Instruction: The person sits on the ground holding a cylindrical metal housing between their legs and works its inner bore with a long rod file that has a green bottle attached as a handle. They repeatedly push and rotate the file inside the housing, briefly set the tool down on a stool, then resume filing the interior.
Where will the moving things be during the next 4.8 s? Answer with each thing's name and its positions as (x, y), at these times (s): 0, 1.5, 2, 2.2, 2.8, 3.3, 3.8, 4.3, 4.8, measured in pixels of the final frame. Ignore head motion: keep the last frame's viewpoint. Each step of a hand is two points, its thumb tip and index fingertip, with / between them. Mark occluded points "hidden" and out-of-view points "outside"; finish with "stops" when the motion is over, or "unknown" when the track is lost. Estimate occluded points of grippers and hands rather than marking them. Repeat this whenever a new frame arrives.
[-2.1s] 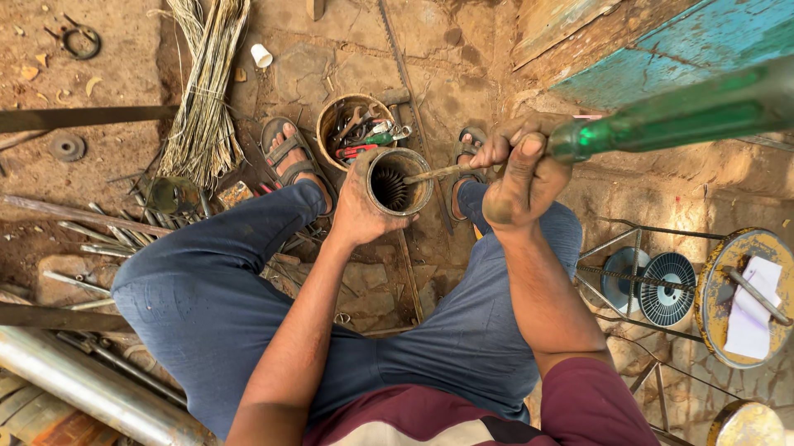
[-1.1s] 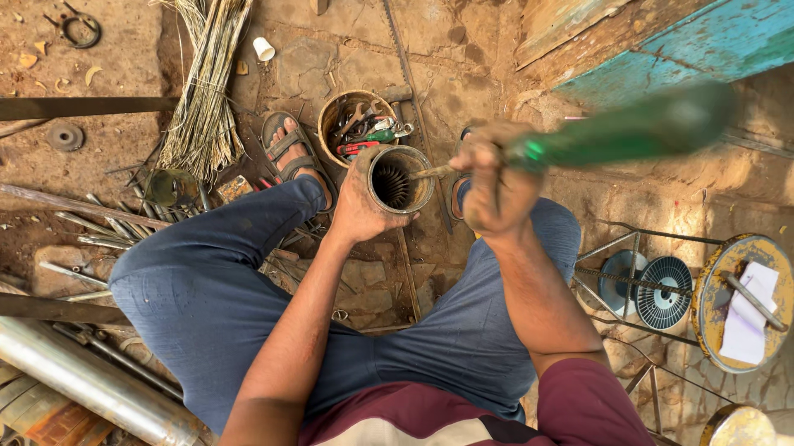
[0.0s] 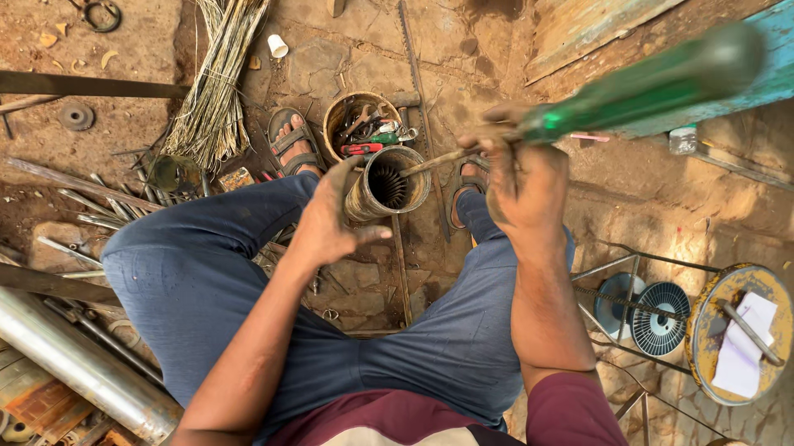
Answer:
long rod tool with green handle: (546, 124) (558, 131) (565, 113) (573, 119) (564, 114) (554, 112) (522, 167) (484, 191) (517, 139)
left hand: (389, 233)/(355, 154) (401, 221)/(371, 160) stops
right hand: (488, 135)/(474, 136) (499, 138)/(498, 143) (507, 123)/(505, 127) (523, 124)/(510, 127) (503, 122)/(496, 131) (490, 124)/(484, 130) (458, 171)/(453, 164) (446, 215)/(439, 205) (462, 159)/(455, 171)

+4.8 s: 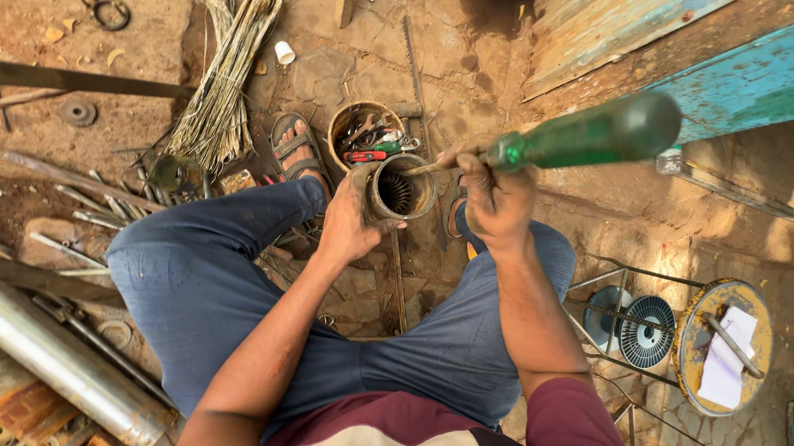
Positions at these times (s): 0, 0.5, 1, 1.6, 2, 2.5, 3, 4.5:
long rod tool with green handle: (521, 150) (536, 131) (547, 156) (510, 187) (567, 187) (576, 158) (578, 156) (567, 130)
left hand: (405, 226)/(379, 163) (419, 230)/(362, 161) (407, 225)/(384, 163) (403, 224)/(402, 156) (407, 226)/(405, 158) stops
right hand: (468, 167)/(461, 179) (479, 146)/(469, 166) (495, 159)/(487, 144) (462, 189)/(458, 173) (499, 167)/(500, 152) (506, 151)/(512, 134) (514, 153)/(516, 136) (510, 146)/(512, 140)

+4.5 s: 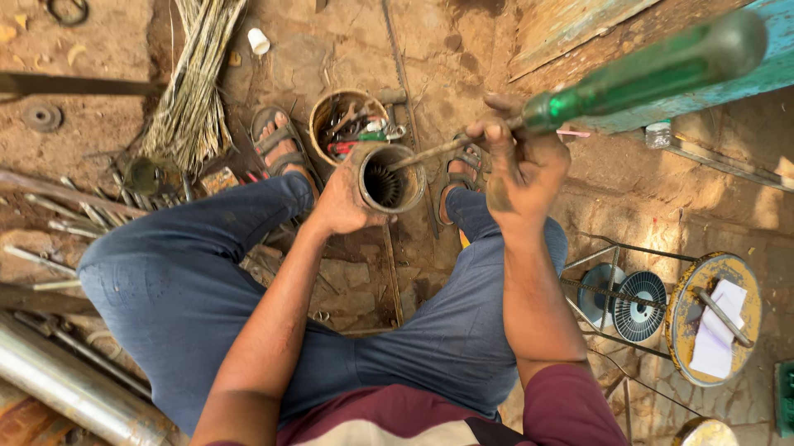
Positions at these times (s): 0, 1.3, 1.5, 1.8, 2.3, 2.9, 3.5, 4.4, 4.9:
long rod tool with green handle: (552, 109) (562, 101) (557, 102) (542, 113) (524, 126) (534, 168) (524, 131) (533, 160) (521, 155)
right hand: (494, 129)/(496, 123) (502, 121)/(506, 100) (498, 125)/(497, 108) (487, 129)/(485, 112) (473, 139)/(467, 137) (472, 170)/(477, 156) (469, 143)/(466, 132) (464, 159)/(472, 143) (462, 151)/(470, 130)

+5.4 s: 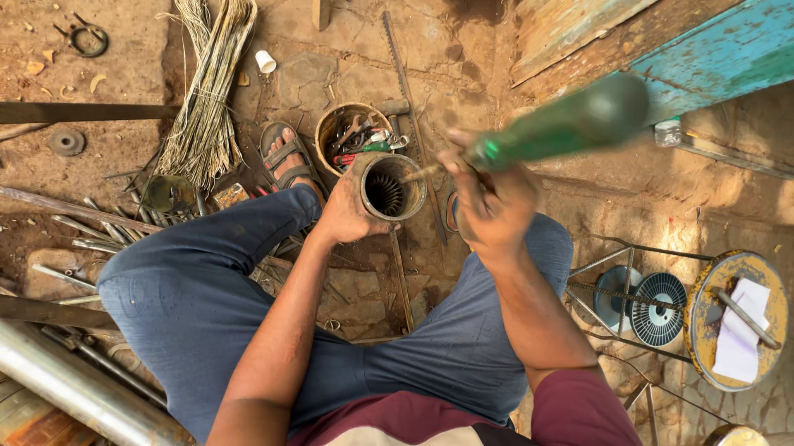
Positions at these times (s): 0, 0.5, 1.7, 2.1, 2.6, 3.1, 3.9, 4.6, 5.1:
long rod tool with green handle: (499, 149) (498, 142) (547, 198) (542, 177) (542, 156) (620, 206) (564, 190) (480, 282) (570, 312)
left hand: (398, 226)/(389, 159) (397, 227)/(388, 159) (406, 218)/(390, 154) (400, 233)/(391, 163) (404, 231)/(395, 160) (405, 230)/(395, 159) (396, 231)/(392, 164) (419, 227)/(390, 163) (420, 225)/(395, 159)
right hand: (460, 158)/(464, 149) (453, 157)/(459, 143) (486, 189)/(497, 157) (476, 173)/(480, 145) (490, 161)/(492, 140) (565, 202)/(577, 183) (592, 191)/(568, 190) (492, 291)/(479, 285) (566, 308)/(552, 274)

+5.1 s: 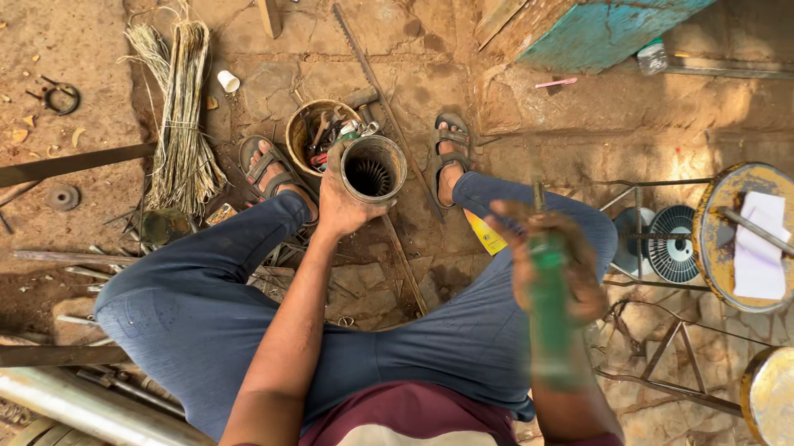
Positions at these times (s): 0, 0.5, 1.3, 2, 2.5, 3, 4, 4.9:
cylindrical metal motor housing: (372, 170) (364, 170) (354, 172) (349, 158) (369, 175) (349, 148) (362, 161) (357, 167)
long rod tool with green handle: (546, 254) (507, 298) (474, 256) (424, 271) (467, 286) (427, 262) (452, 266) (491, 270)
left hand: (397, 203)/(357, 143) (381, 201)/(368, 137) (373, 209)/(353, 148) (382, 185)/(334, 143) (390, 207)/(361, 146) (390, 173)/(326, 136) (381, 190)/(332, 131) (378, 204)/(360, 134)
right hand: (540, 250)/(523, 220) (497, 339)/(490, 290) (532, 308)/(516, 266) (453, 334)/(439, 272) (500, 346)/(489, 293) (443, 316)/(431, 260) (471, 320)/(459, 273) (497, 310)/(474, 257)

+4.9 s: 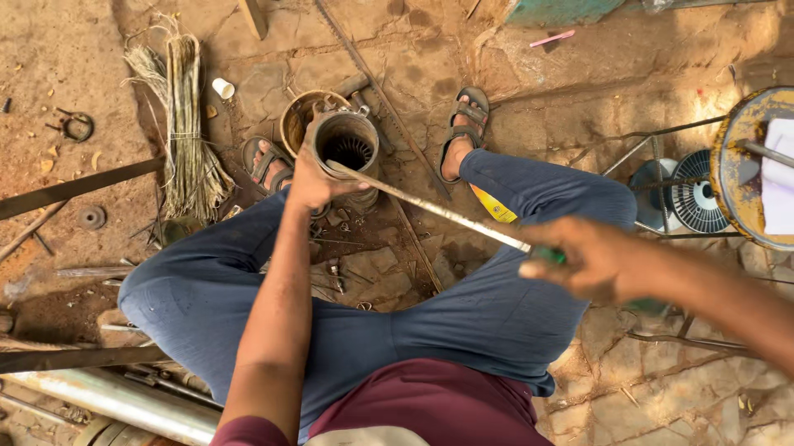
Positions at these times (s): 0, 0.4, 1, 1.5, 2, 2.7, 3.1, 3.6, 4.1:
cylindrical metal motor housing: (346, 149) (352, 142) (359, 144) (353, 140) (350, 137) (348, 136) (338, 146) (303, 174) (301, 178)
long rod tool with green handle: (484, 230) (441, 243) (473, 236) (455, 231) (435, 238) (437, 239) (430, 236) (385, 167) (395, 168)
left hand: (372, 183)/(344, 115) (382, 165)/(339, 116) (395, 164)/(356, 106) (380, 162)/(318, 99) (394, 160)/(344, 111) (377, 161)/(346, 112) (370, 170)/(339, 119) (309, 218)/(286, 139) (302, 229)/(292, 153)
right hand: (493, 270)/(466, 220) (464, 297)/(449, 244) (500, 287)/(475, 231) (477, 282)/(457, 237) (456, 296)/(440, 239) (468, 282)/(443, 222) (459, 302)/(459, 247) (397, 213)/(386, 223) (408, 224)/(390, 237)

